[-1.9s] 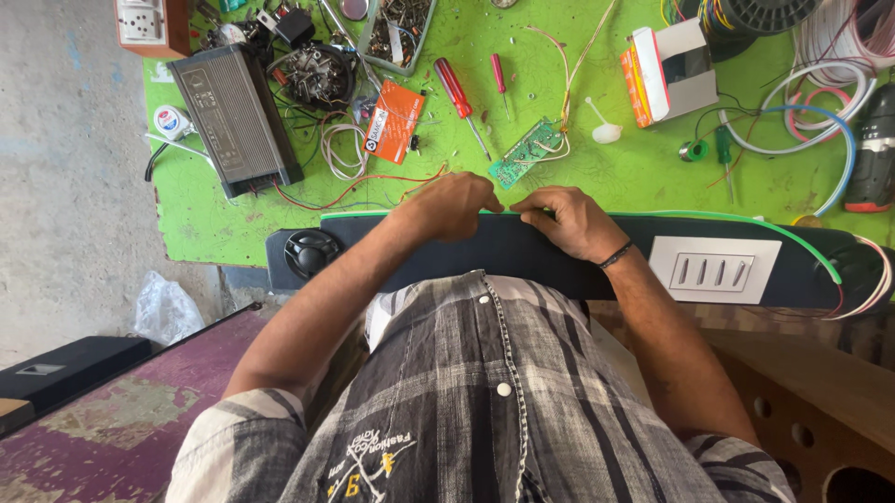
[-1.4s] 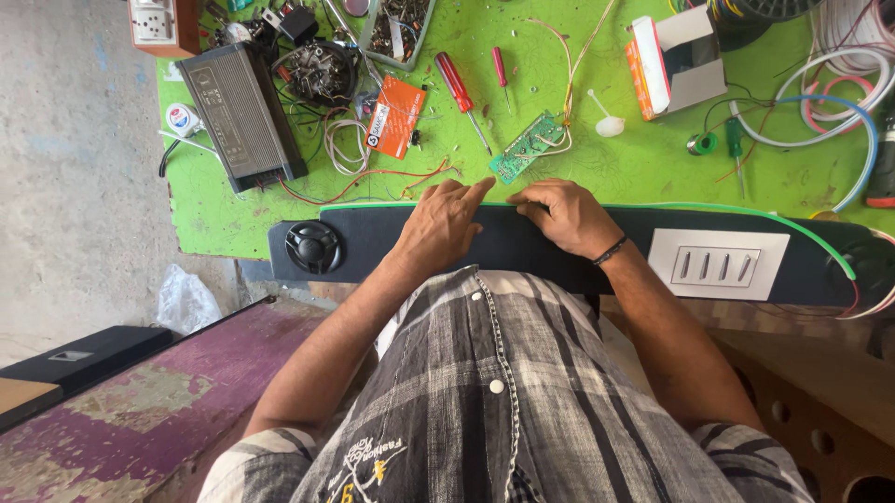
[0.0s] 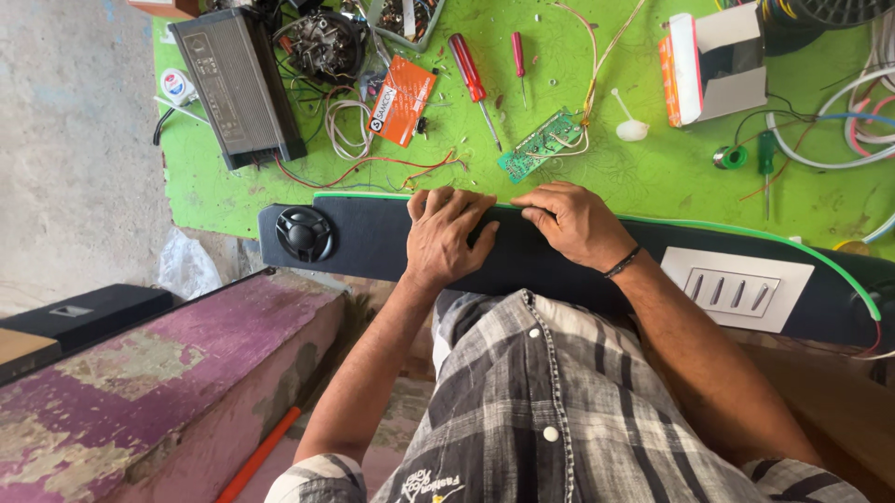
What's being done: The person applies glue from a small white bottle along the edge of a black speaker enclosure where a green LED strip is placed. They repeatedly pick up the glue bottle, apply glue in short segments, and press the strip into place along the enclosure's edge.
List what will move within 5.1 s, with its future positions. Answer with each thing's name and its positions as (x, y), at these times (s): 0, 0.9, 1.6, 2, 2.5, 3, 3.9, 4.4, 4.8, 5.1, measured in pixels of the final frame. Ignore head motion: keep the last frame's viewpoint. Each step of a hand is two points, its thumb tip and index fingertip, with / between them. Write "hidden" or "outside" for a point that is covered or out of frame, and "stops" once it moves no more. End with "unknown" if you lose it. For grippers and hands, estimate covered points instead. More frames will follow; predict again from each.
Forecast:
green LED strip: (621, 218) (523, 216) (656, 247) (672, 244) (664, 239) (662, 241) (625, 216) (610, 219) (575, 218) (579, 218)
left hand: (496, 228)/(492, 200) (488, 242)/(484, 209) (501, 252)/(492, 217) (506, 253)/(496, 217) (502, 255)/(472, 190) (544, 250)/(532, 205) (537, 216)/(539, 203) (540, 221)/(554, 206) (548, 212)/(557, 212) (559, 221)/(565, 215)
right hand: (525, 214)/(519, 202) (537, 221)/(540, 211) (545, 227)/(541, 214) (556, 225)/(552, 215) (556, 225)/(552, 215) (555, 226)/(552, 216) outside (737, 240)/(735, 213) (586, 227)/(580, 218) (588, 226)/(586, 218)

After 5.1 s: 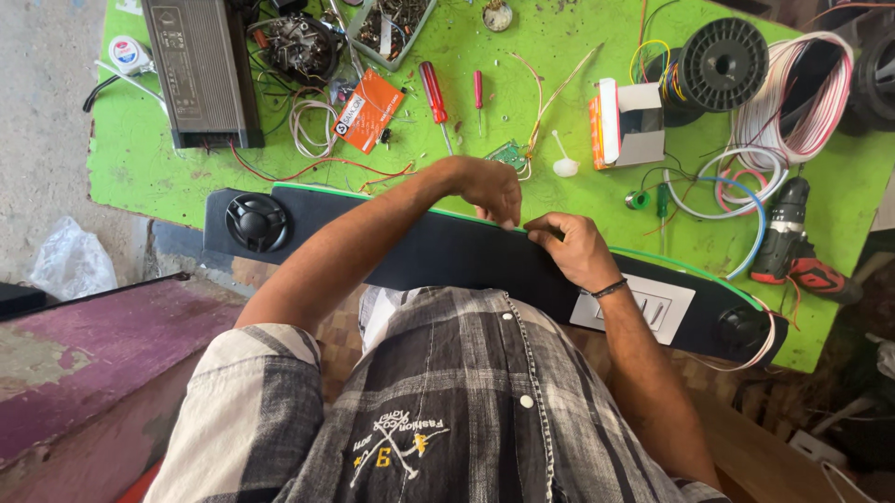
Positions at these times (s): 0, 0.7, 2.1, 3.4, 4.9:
small white glue bottle: (565, 166) (565, 166) (565, 166) (577, 265) (549, 277)
right hand: (532, 235)/(529, 229) (533, 230)/(529, 226) (536, 231)/(534, 225) (575, 268)/(580, 250) (542, 285)/(549, 268)

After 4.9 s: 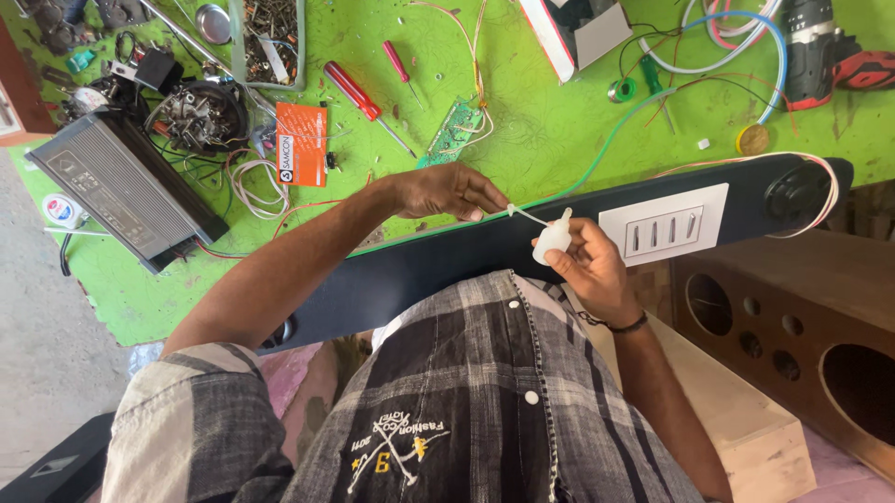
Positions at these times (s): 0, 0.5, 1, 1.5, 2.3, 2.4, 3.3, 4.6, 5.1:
small white glue bottle: (554, 240) (564, 247) (540, 251) (547, 127) (529, 115) stops
green LED strip: (520, 207) (521, 207) (521, 210) (526, 212) (536, 207) (540, 204) (517, 212) (508, 211) (509, 212)
left hand: (480, 220)/(503, 203) (480, 218)/(500, 210) (478, 223)/(497, 213) (497, 226)/(498, 215) (498, 225)/(498, 214) (497, 224)/(497, 213) (496, 224)/(500, 211) (481, 218)/(501, 211) (483, 221)/(503, 212)
right hand: (549, 254)/(551, 231) (566, 256)/(554, 231) (542, 263)/(539, 235) (547, 135)/(544, 117) (586, 151)/(609, 164) (642, 145)/(678, 152) (526, 215)/(519, 206) (512, 214)/(515, 206) (516, 217)/(514, 210)

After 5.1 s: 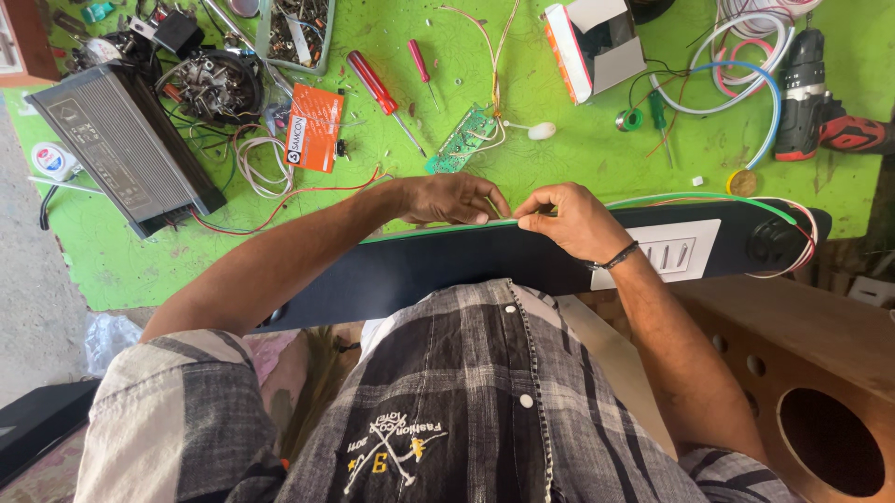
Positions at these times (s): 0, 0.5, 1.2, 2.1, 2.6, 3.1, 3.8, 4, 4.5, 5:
small white glue bottle: (541, 131) (541, 131) (541, 131) (541, 184) (580, 223) (549, 250) (543, 278) (561, 270) (590, 265) (559, 279)
green LED strip: (515, 219) (520, 220) (533, 219) (525, 220) (536, 220) stops
right hand: (522, 224)/(520, 218) (525, 224)/(531, 218) (560, 164)/(570, 106) (530, 194)/(552, 176) (569, 234)/(586, 210) (543, 265)/(551, 241) (539, 291)/(535, 266) (556, 285)/(558, 258) (585, 278)/(592, 251) (554, 293)/(553, 262)

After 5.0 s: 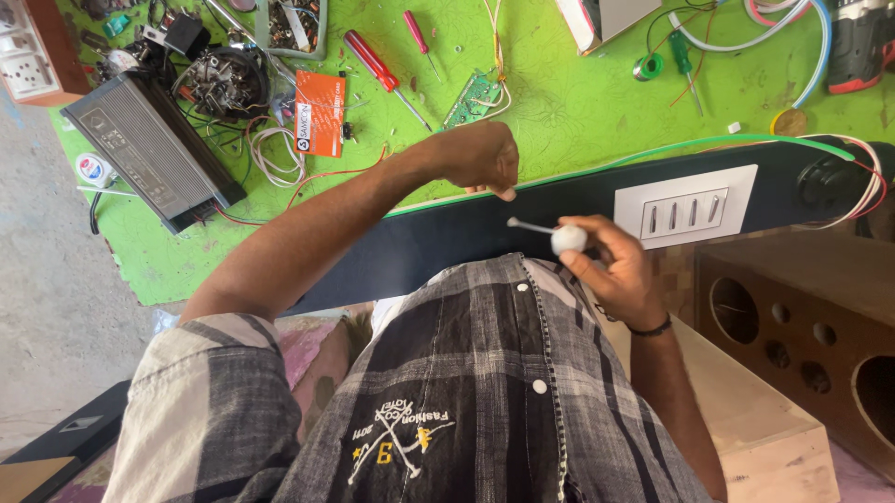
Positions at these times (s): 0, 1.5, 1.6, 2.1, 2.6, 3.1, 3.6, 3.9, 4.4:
small white glue bottle: (568, 240) (511, 223) (511, 223) (510, 220) (510, 218) (516, 220) (511, 218) stops
right hand: (563, 256)/(561, 224) (508, 234)/(517, 220) (508, 234)/(516, 220) (505, 231)/(516, 216) (503, 227)/(515, 212) (511, 228)/(521, 209) (505, 227)/(515, 211) stops

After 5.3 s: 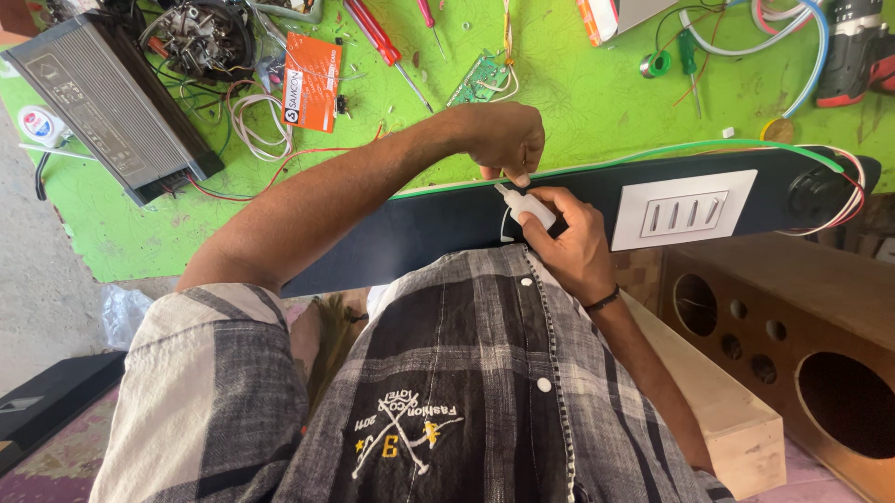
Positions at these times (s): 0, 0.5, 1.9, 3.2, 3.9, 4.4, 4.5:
small white glue bottle: (529, 208) (525, 204) (563, 70) (559, 46) stops
green LED strip: (551, 172) (551, 170) (555, 175) (535, 181) (506, 187) (501, 173) (505, 175)
left hand: (518, 185)/(520, 175) (518, 185)/(520, 174) (520, 191)/(518, 179) (501, 169)/(502, 138) (466, 200)/(478, 191) (464, 198)/(482, 173) (458, 197)/(478, 174)
right hand: (522, 215)/(529, 198) (519, 210)/(528, 195) (554, 76)/(558, 45) (516, 203)/(503, 181) (513, 196)/(504, 186) (512, 184)/(502, 169) (513, 187)/(502, 173)

